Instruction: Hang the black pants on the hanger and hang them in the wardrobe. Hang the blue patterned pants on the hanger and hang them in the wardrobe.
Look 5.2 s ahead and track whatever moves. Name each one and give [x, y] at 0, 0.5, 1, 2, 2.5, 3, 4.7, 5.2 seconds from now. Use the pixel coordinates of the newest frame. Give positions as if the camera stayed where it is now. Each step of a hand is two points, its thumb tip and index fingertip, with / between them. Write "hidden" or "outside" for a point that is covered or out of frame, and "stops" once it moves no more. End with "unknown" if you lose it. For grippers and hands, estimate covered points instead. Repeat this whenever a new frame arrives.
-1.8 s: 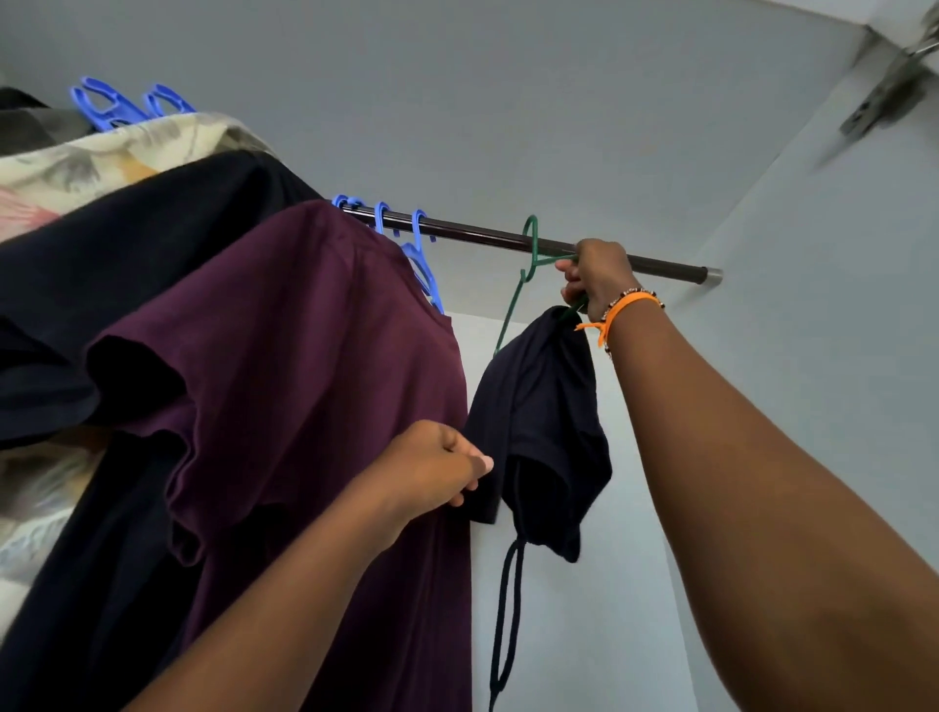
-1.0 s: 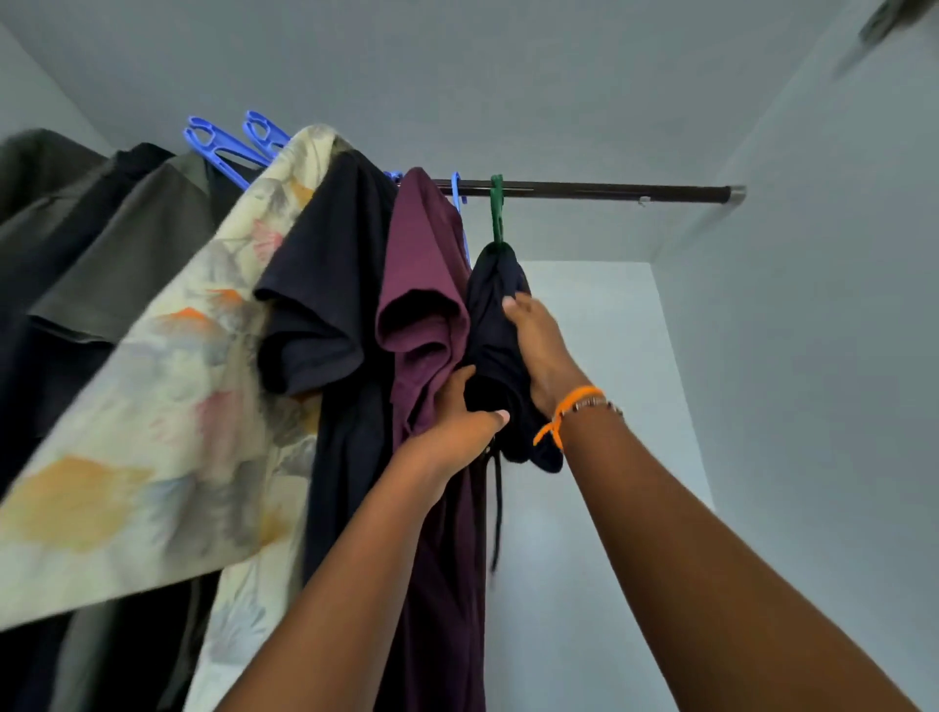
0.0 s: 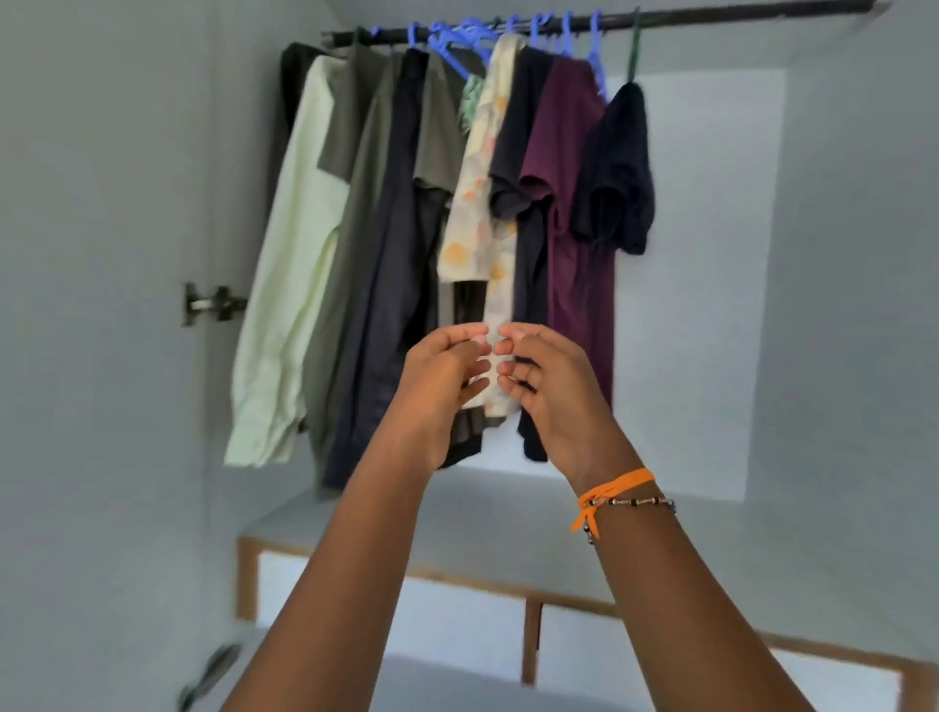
left hand: [481, 344]/[494, 334] outside unknown
right hand: [511, 341]/[491, 330] outside unknown

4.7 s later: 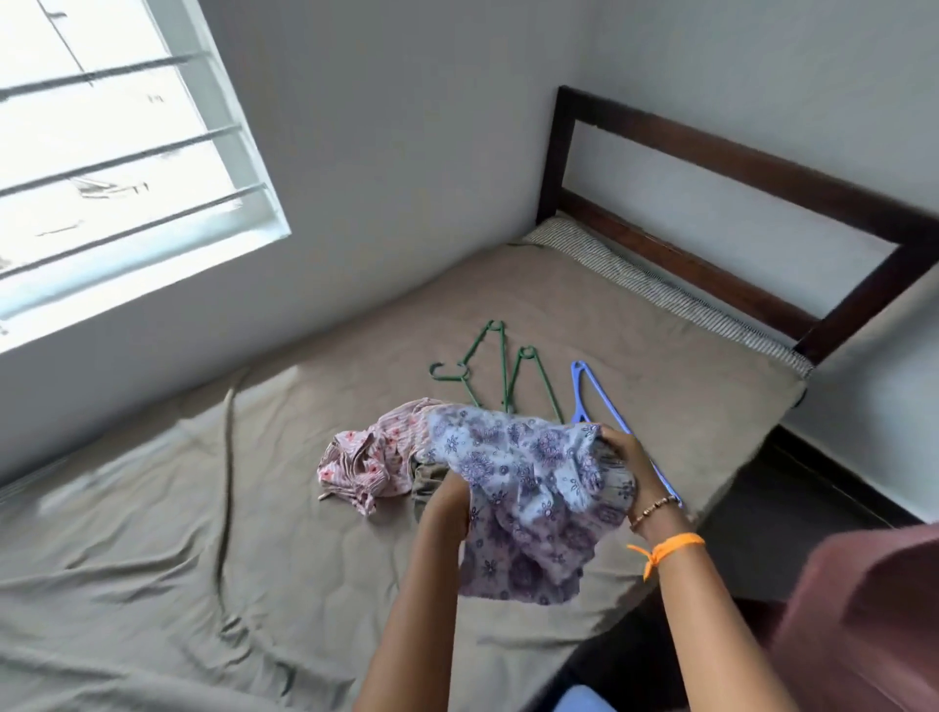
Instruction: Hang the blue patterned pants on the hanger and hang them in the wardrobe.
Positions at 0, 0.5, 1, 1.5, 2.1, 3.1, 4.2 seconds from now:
blue patterned pants: [531, 499] [566, 601] [599, 462] [592, 464] [612, 437] [582, 378] [542, 514]
left hand: [481, 483]/[497, 484] [539, 510]/[556, 535] [600, 513]/[623, 520] [581, 469]/[572, 430] [630, 379]/[590, 319] [521, 316]/[522, 314] [559, 582]/[563, 583]
right hand: [575, 428]/[555, 435] [557, 525]/[547, 528] [673, 403]/[658, 393] [618, 408]/[618, 420] [638, 346]/[617, 334] [690, 293]/[664, 288] [633, 489]/[629, 471]

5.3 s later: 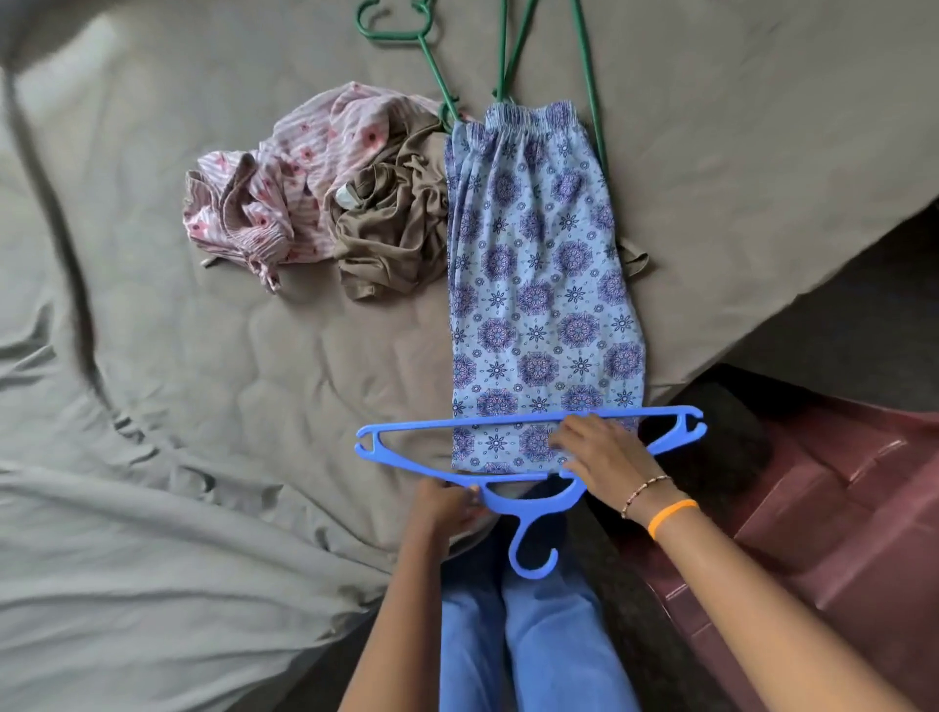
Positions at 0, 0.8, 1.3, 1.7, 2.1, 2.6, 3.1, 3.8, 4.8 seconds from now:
blue patterned pants: [540, 294] [534, 266] [535, 212] [530, 181] [536, 169] [774, 162] outside hidden hidden
blue plastic hanger: [528, 470] [566, 432] [547, 337] [536, 341] [545, 232] outside hidden hidden hidden
left hand: [472, 494]/[479, 492] [446, 375]/[453, 375] [430, 199]/[436, 205] [475, 302]/[483, 287] [449, 401]/[463, 375] [699, 382]/[892, 125] unknown
right hand: [577, 475]/[561, 453] [619, 374]/[607, 366] [631, 230]/[636, 229] [590, 363]/[565, 336] [606, 271]/[581, 253] unknown

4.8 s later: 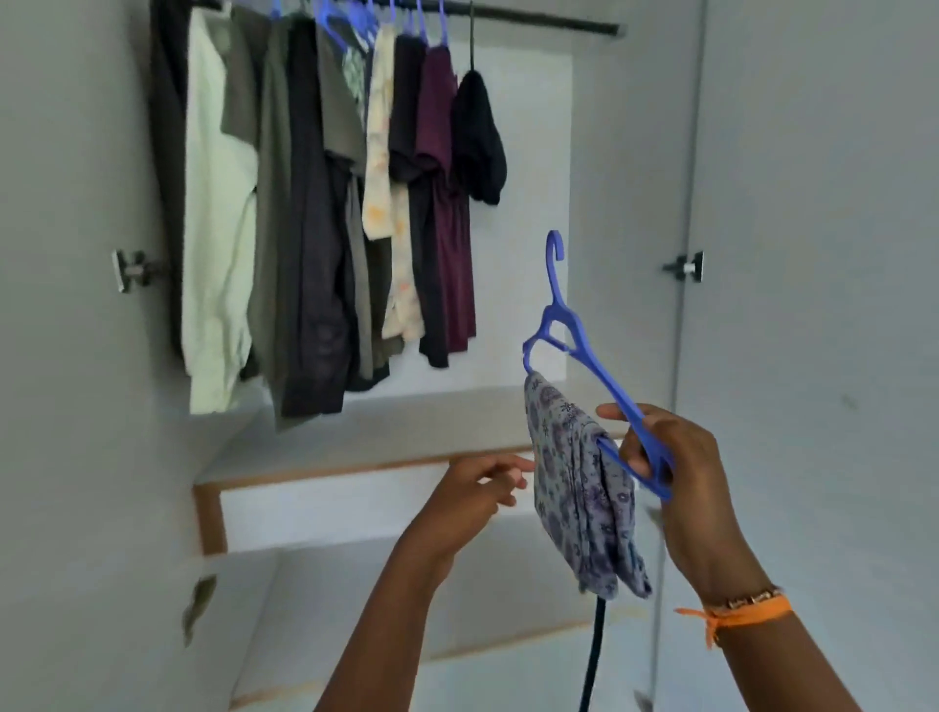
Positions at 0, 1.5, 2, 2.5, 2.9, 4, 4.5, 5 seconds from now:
blue patterned pants: [584, 492] [512, 164] [513, 153] [508, 149] [502, 158] hidden hidden hidden
blue plastic hanger: [580, 349] [511, 98] [509, 85] [506, 87] [493, 86] hidden hidden hidden
left hand: [518, 469]/[541, 467] [480, 166]/[492, 162] [484, 165]/[486, 167] [498, 174]/[503, 172] [491, 183]/[502, 171] [314, 374]/[322, 365] unknown
right hand: [643, 410]/[605, 430] [517, 72]/[517, 82] [517, 60]/[516, 65] [501, 63]/[498, 67] [503, 137]/[495, 134] [339, 357]/[328, 350] unknown

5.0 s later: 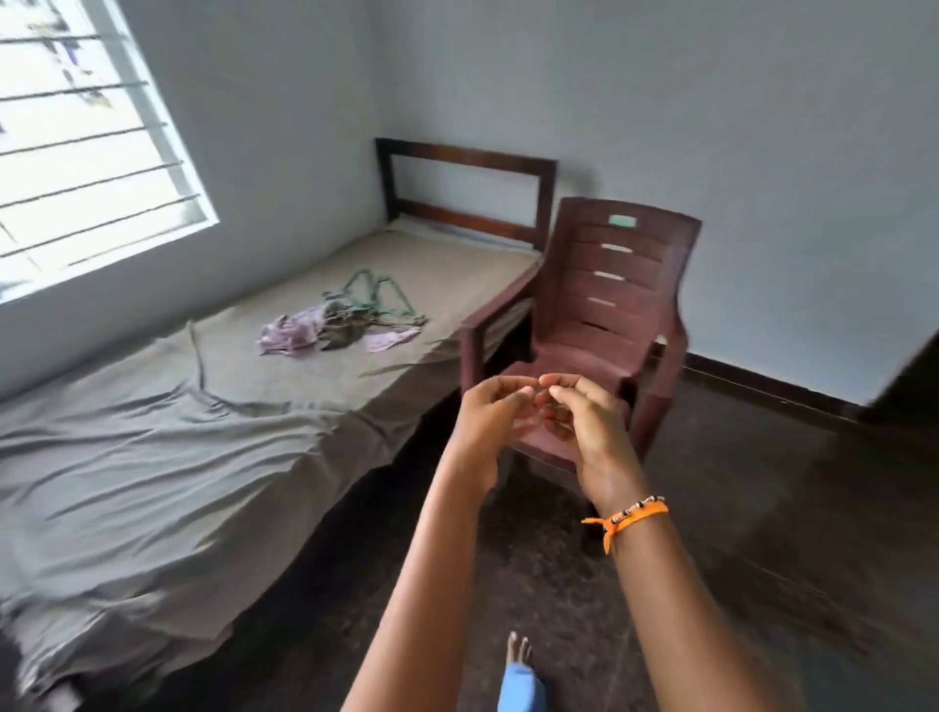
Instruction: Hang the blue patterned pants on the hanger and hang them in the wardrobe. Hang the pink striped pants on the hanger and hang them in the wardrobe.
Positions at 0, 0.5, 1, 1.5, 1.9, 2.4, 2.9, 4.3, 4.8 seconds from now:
pink striped pants: [291, 332] [291, 332] [291, 332] [291, 332] [295, 315] [304, 258] [315, 211] [315, 178] [322, 197]
left hand: [529, 396]/[543, 391] [380, 302]/[386, 297] [317, 282]/[321, 276] [287, 340]/[292, 337] [272, 321]/[278, 316] [272, 235]/[277, 208] [292, 168]/[304, 177] [284, 97]/[286, 99] [258, 109]/[262, 106]
right hand: [552, 393]/[537, 384] [405, 290]/[394, 286] [334, 282]/[325, 279] [290, 333]/[282, 334] [294, 293]/[301, 292] [288, 224]/[287, 211] [293, 143]/[297, 131] [301, 150]/[314, 160] [332, 170]/[309, 140]

